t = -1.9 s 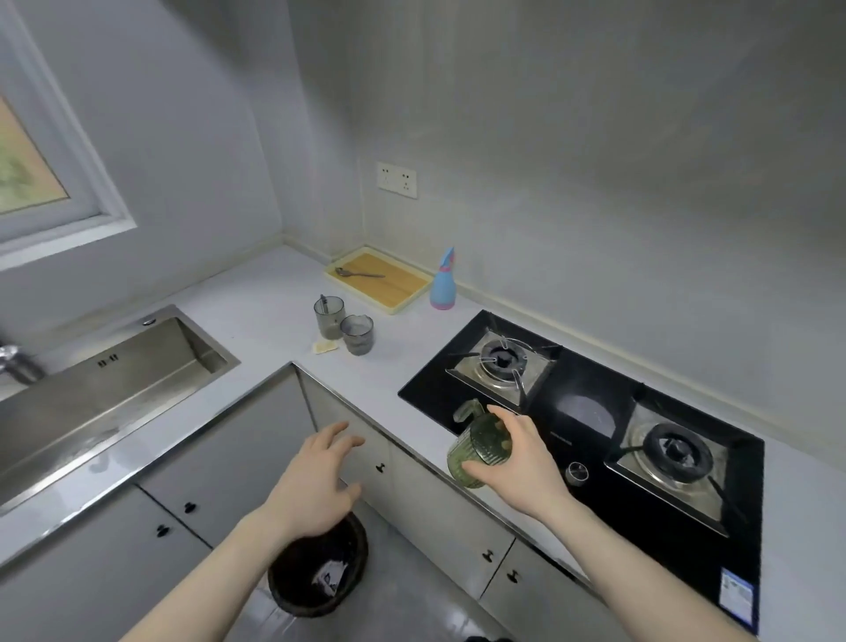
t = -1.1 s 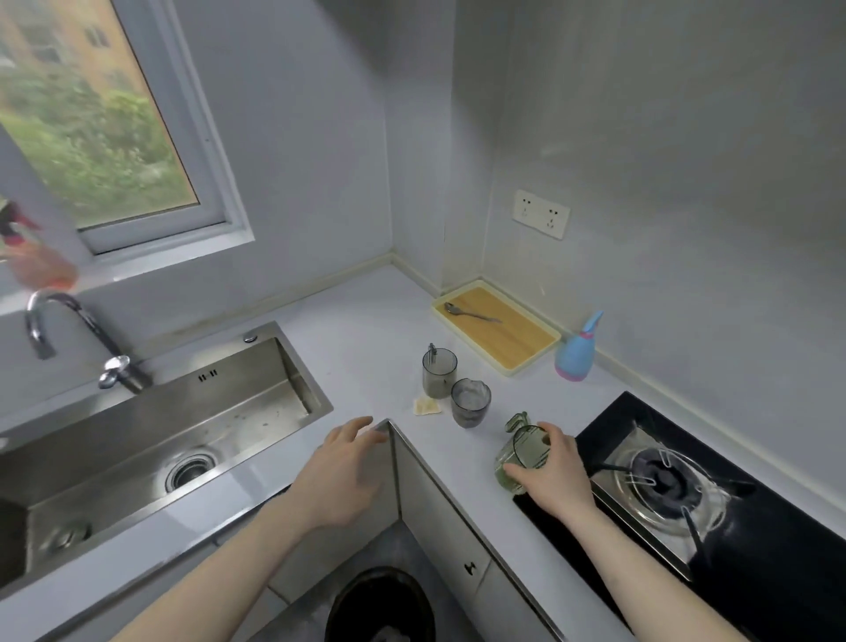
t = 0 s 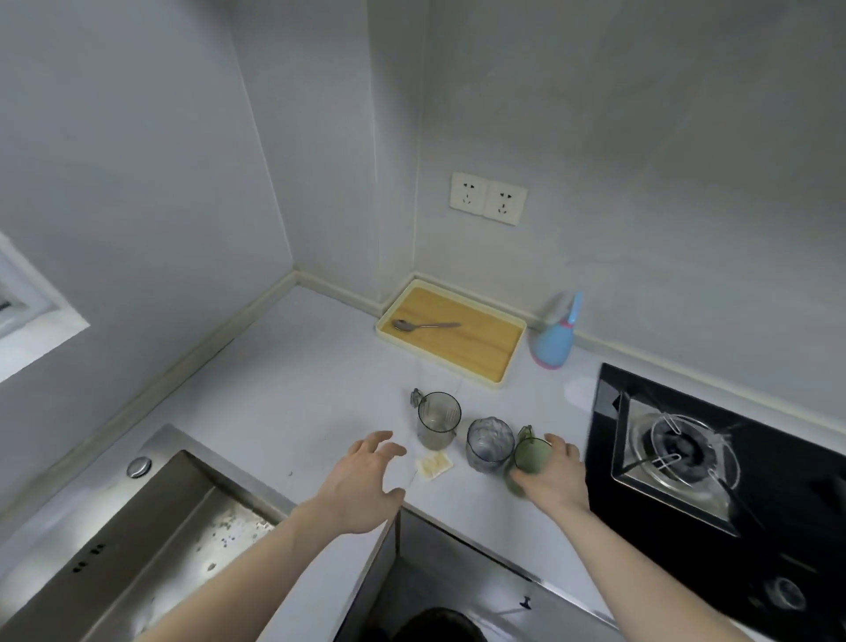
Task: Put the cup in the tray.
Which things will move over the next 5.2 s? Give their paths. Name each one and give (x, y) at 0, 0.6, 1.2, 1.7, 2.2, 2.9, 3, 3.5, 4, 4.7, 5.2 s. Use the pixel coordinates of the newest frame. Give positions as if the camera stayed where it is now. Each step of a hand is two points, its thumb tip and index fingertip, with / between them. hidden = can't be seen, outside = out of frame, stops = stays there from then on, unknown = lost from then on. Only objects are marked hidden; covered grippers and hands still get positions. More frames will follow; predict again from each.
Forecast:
green glass cup: (529, 459) (526, 464) (521, 463) (522, 462) (523, 468) (523, 464) (524, 463) (524, 450) (529, 436) (543, 338) (504, 307)
ribbed smoky glass mug: (438, 420) (437, 419) (436, 417) (464, 357) (492, 352) stops
textured gray glass cup: (489, 443) (489, 443) (489, 443) (489, 443) (489, 443) (490, 442) (490, 446) (457, 380) (462, 332) (462, 339) (461, 341)
left hand: (399, 486)/(403, 445) (431, 448)/(429, 420) (448, 433)/(437, 425) (472, 367)/(460, 367) (501, 360)/(492, 358) (498, 450)/(492, 402) (498, 464)/(492, 411) (471, 399)/(456, 355) (475, 346)/(455, 312) (476, 350)/(463, 315) (388, 422)/(378, 388)
right hand: (510, 469)/(545, 440) (523, 470)/(537, 434) (516, 466)/(533, 427) (520, 464)/(534, 424) (519, 459)/(532, 425) (520, 463)/(534, 426) (520, 462)/(534, 426) (522, 447)/(536, 411) (525, 423)/(539, 390) (530, 326)/(550, 296) (491, 298)/(512, 273)

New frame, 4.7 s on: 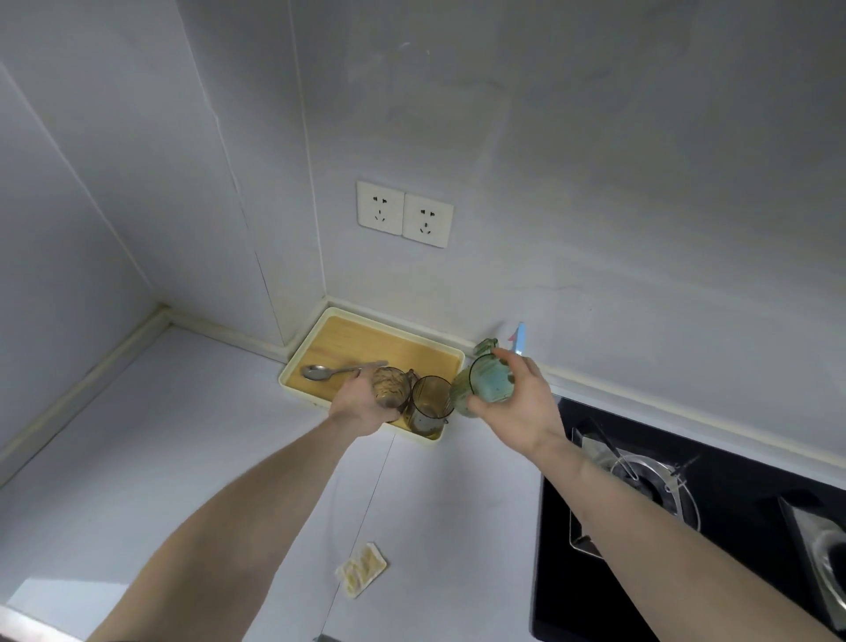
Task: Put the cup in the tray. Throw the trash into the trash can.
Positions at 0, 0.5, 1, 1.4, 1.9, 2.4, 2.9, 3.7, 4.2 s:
green glass cup: (485, 381) (439, 337) (436, 352) (434, 358) stops
left hand: (405, 416)/(387, 366) (298, 522)/(283, 472) (287, 533)/(282, 468) (284, 539)/(279, 472) outside/(262, 612) outside unknown
right hand: (470, 398)/(492, 351) (420, 347)/(444, 310) (413, 360)/(437, 334) (414, 376)/(426, 350) (349, 623)/(340, 566) outside unknown

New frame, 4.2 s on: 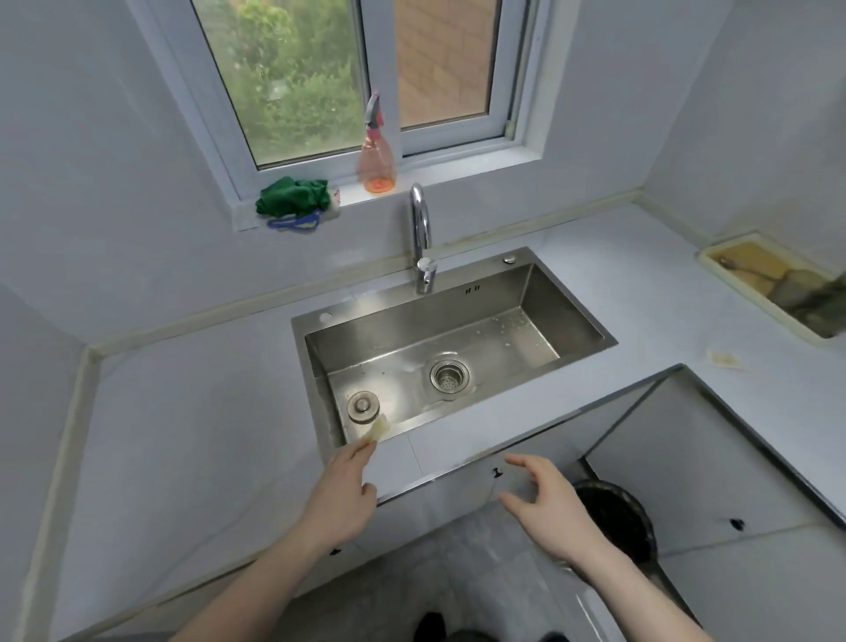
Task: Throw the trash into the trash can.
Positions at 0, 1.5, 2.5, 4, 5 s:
yellow and white scrap: (723, 359) (723, 359) (725, 359) (697, 481) hidden
pale yellow scrap: (377, 429) (721, 486) hidden hidden hidden
left hand: (364, 480)/(371, 436) (724, 501)/(705, 502) (726, 370)/(730, 363) (698, 471)/(701, 468) outside
right hand: (504, 497)/(503, 459) (832, 524)/(833, 502) (843, 433)/(845, 417) (825, 553)/(839, 544) outside

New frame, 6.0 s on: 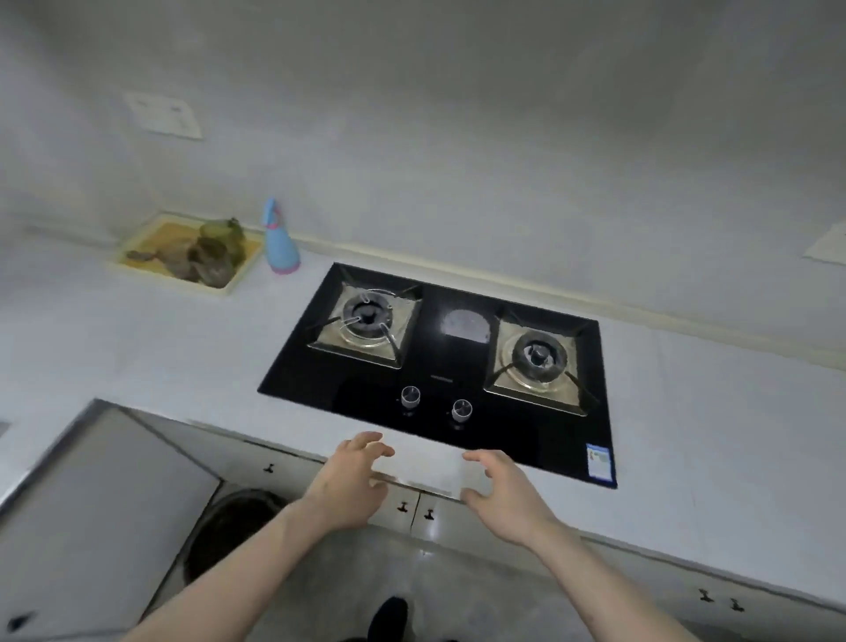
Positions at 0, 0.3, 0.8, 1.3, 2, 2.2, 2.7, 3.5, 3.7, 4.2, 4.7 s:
left hand: (379, 481)/(393, 448) (285, 603)/(287, 553) outside outside outside outside outside unknown
right hand: (463, 485)/(463, 450) (390, 515)/(371, 483) outside outside outside outside outside unknown

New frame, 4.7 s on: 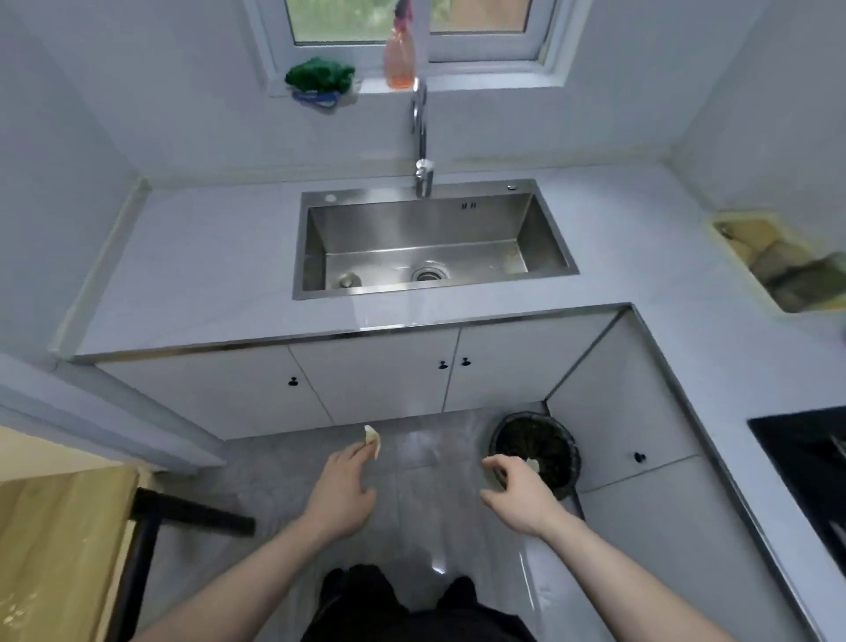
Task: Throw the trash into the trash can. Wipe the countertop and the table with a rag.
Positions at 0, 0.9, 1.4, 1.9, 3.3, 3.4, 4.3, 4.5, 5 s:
small whitish scrap: (371, 439) (568, 412) hidden hidden hidden hidden hidden hidden hidden
green rag: (320, 75) (320, 75) (320, 75) (320, 75) (328, 74) (320, 56) (539, 209) (593, 222) (638, 233)
left hand: (366, 493)/(371, 448) (563, 425)/(568, 410) (562, 387)/(566, 371) (490, 291)/(485, 254) (308, 66)/(313, 69) (303, 40)/(306, 35) (539, 157)/(542, 163) (560, 191)/(561, 197) (612, 189)/(619, 180)
right hand: (482, 495)/(484, 464) (631, 445)/(638, 431) (625, 397)/(627, 380) (551, 288)/(544, 261) (413, 108)/(415, 81) (415, 104)/(417, 78) (596, 156)/(584, 161) (652, 189)/(634, 192) (744, 205)/(732, 199)

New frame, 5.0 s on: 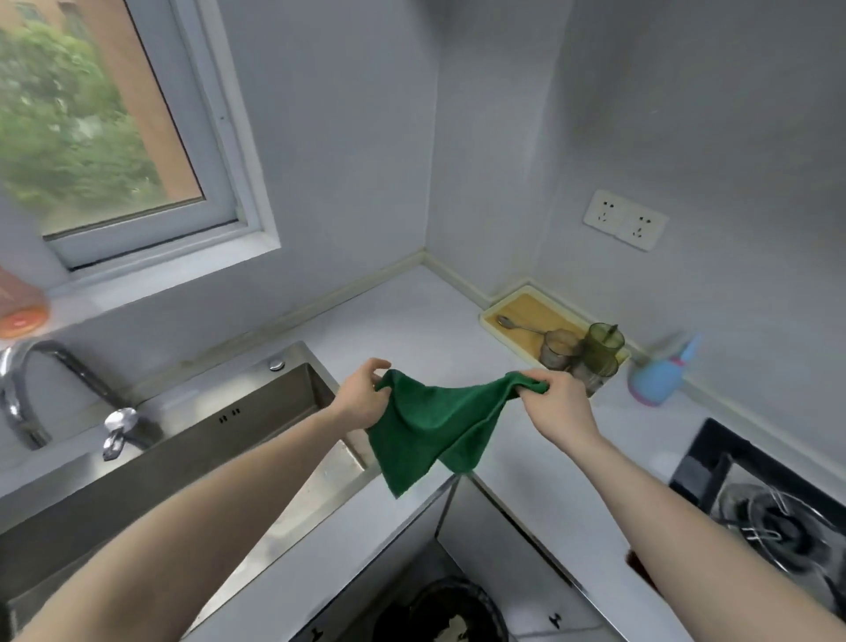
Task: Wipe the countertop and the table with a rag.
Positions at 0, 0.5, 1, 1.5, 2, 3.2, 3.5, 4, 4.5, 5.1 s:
green rag: (436, 424) (501, 365) (491, 317) (491, 407) (484, 409) (431, 398) (415, 389) (406, 392) (409, 393) (425, 425)
left hand: (385, 390)/(388, 368) (521, 359)/(494, 360) (454, 278)/(448, 285) (435, 432)/(427, 433) (434, 384)/(434, 363) (410, 405)/(388, 386) (382, 383)/(384, 366) (395, 400)/(383, 387) (396, 400)/(392, 391) (418, 464)/(422, 438)
right hand: (522, 386)/(508, 377) (518, 300)/(527, 307) (574, 242)/(568, 246) (575, 416)/(571, 422) (549, 401)/(572, 400) (461, 401)/(468, 394) (435, 388)/(433, 371) (419, 403)/(443, 388) (424, 397)/(424, 383) (458, 426)/(439, 428)

